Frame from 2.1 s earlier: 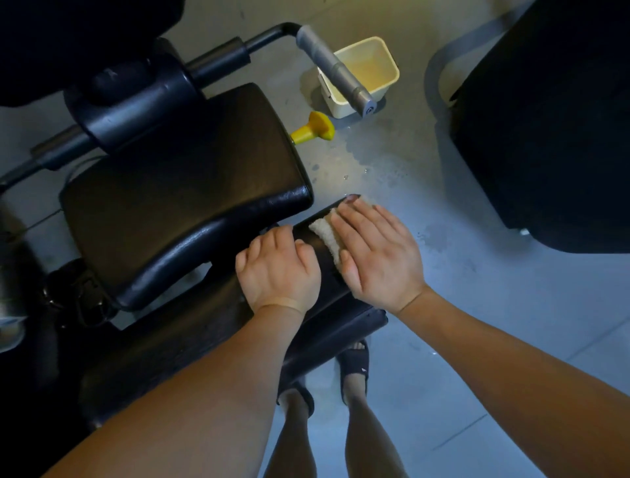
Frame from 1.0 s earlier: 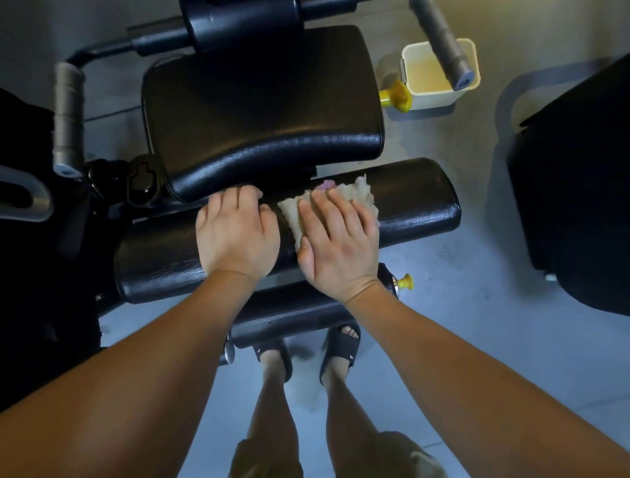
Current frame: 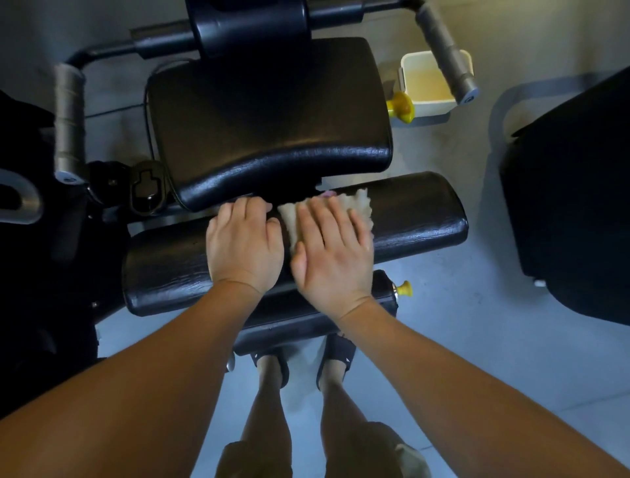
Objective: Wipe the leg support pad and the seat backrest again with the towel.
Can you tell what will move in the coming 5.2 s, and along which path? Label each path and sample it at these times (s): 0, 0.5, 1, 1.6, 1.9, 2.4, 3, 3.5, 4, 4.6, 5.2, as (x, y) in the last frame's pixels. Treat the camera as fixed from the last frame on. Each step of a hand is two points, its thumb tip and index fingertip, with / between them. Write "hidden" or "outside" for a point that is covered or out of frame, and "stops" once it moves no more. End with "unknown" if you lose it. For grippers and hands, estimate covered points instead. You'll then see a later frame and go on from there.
small pale gray towel with a purple patch: (325, 217) (319, 213) (418, 205) (324, 201) (313, 196) (370, 181) (319, 194) (280, 206) (207, 230) (190, 232) (214, 224)
left hand: (266, 220)/(265, 211) (248, 210)/(249, 206) (250, 211)/(249, 208) (251, 213)/(249, 209) (252, 213)/(250, 210) (254, 211)/(248, 209) (255, 212)/(250, 210) (251, 214)/(250, 214) (143, 230)/(153, 230) (141, 231)/(155, 224) (145, 232)/(159, 223)
right hand: (305, 240)/(311, 203) (296, 232)/(303, 197) (401, 211)/(412, 183) (316, 203)/(324, 196) (314, 190)/(329, 207) (343, 183)/(356, 201) (319, 183)/(327, 204) (276, 196)/(289, 212) (194, 225)/(206, 219) (186, 217)/(211, 231) (195, 229)/(218, 211)

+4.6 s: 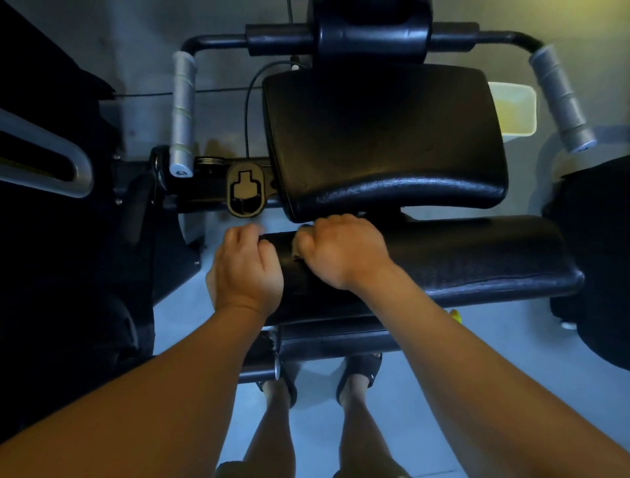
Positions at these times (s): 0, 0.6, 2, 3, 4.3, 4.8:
small pale gray towel with a purple patch: (300, 246) (334, 244) (288, 290) (493, 274) (266, 286) (277, 272)
left hand: (257, 241)/(260, 232) (255, 240)/(262, 231) (233, 270)/(240, 245) (281, 263)/(264, 244) (284, 298)/(276, 263) (282, 272)/(279, 245)
right hand: (304, 232)/(317, 247) (323, 250)/(332, 229) (302, 307)/(278, 259) (451, 310)/(498, 238) (322, 261)/(317, 239) (344, 226)/(343, 236)

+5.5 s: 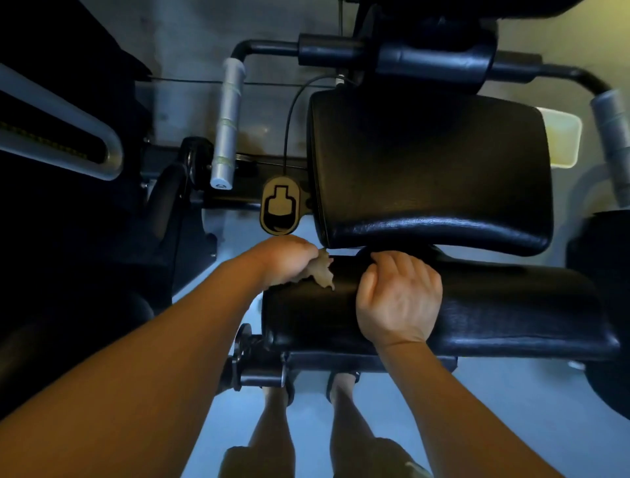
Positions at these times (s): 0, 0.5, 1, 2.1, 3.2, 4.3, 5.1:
small pale gray towel with a purple patch: (315, 268) (321, 280) (287, 255) (266, 314) (267, 312) (382, 305) (576, 315)
left hand: (316, 249)/(306, 267) (325, 273)/(321, 255) (291, 248)/(279, 261) (268, 309)/(269, 286) (270, 294)/(294, 293) (401, 306)/(376, 264) (599, 325)/(576, 283)
right hand: (378, 267)/(377, 261) (378, 267)/(377, 261) (375, 267)/(374, 260) (373, 269)/(371, 264) (371, 271)/(371, 262) (486, 317)/(477, 296) outside/(623, 369)

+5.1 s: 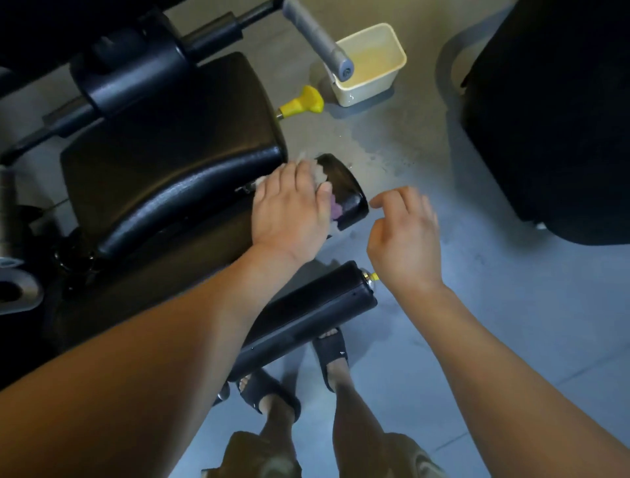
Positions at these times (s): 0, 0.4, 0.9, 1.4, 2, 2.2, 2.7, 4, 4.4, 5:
small pale gray towel with a purple patch: (313, 189) (328, 190) (234, 231) (142, 221) (74, 222) (71, 216) (57, 174) (81, 221) (89, 230) (120, 194)
left hand: (321, 186)/(303, 164) (341, 228)/(336, 169) (200, 250)/(212, 218) (69, 260)/(76, 248) (60, 263)/(75, 257) (66, 273)/(79, 270) (70, 273)/(75, 276) (48, 277)/(69, 272) (23, 274)/(48, 270) (58, 226)/(62, 220)
right hand: (393, 224)/(377, 209) (386, 211)/(372, 200) (228, 237)/(223, 218) (144, 211)/(156, 222) (77, 236)/(67, 222) (79, 245)/(63, 224) (47, 193)/(52, 186) (106, 246)/(67, 218) (120, 250)/(53, 218) (137, 213)/(106, 180)

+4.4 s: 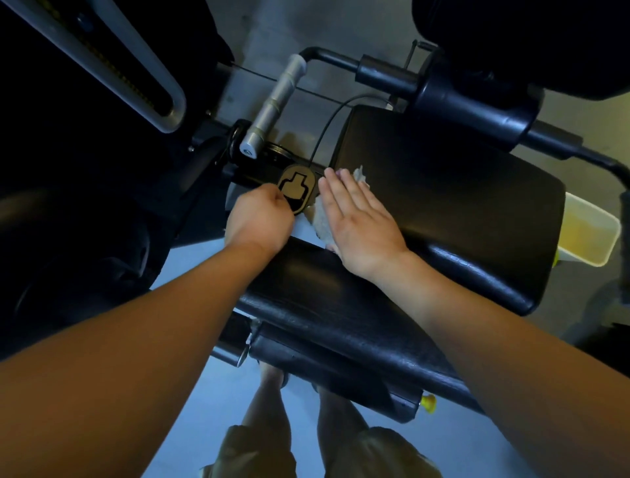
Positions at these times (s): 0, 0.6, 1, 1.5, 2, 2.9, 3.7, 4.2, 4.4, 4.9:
small pale gray towel with a purple patch: (335, 207) (400, 224) (380, 188) (370, 128) (355, 115) (410, 110) (424, 119) (442, 130) (428, 151) (413, 206)
left hand: (273, 200)/(284, 207) (324, 184)/(325, 178) (327, 160)/(329, 158) (334, 138)/(334, 141) (342, 137)/(331, 141) (341, 136)/(331, 140) (341, 134)/(330, 138) (341, 136)/(328, 141) (341, 136)/(326, 140) (338, 171)/(323, 170)
right hand: (332, 238)/(328, 176) (396, 250)/(403, 203) (371, 199)/(371, 169) (365, 137)/(366, 111) (369, 94)/(369, 116) (395, 120)/(407, 102) (405, 130)/(401, 119) (429, 154)/(421, 139) (424, 183)/(407, 169) (399, 241)/(398, 205)

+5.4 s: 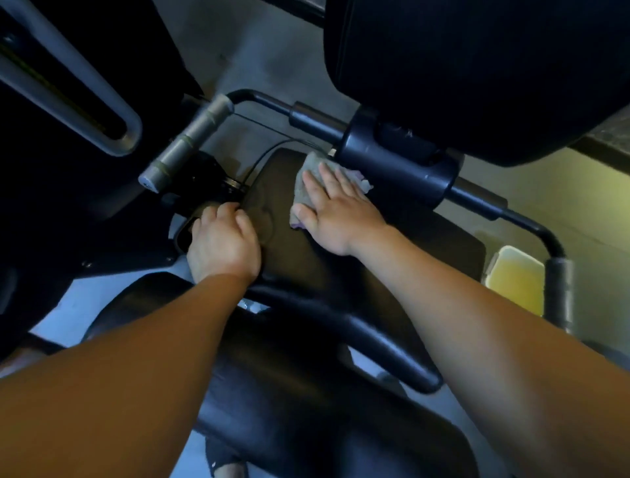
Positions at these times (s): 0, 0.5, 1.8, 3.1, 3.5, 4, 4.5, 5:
small pale gray towel with a purple patch: (323, 185) (291, 174) (276, 259) (348, 265) (331, 221) (340, 190) (297, 169) (330, 183)
left hand: (234, 209)/(232, 202) (231, 208)/(237, 211) (213, 285)/(216, 269) (258, 277)/(255, 248) (258, 248)/(251, 236) (284, 222)/(275, 214) stops
right hand: (297, 202)/(308, 170) (269, 196)/(264, 165) (287, 323)/(247, 298) (342, 296)/(337, 269) (309, 247)/(307, 208) (326, 208)/(326, 176) (292, 165)/(299, 143) (325, 183)/(342, 158)

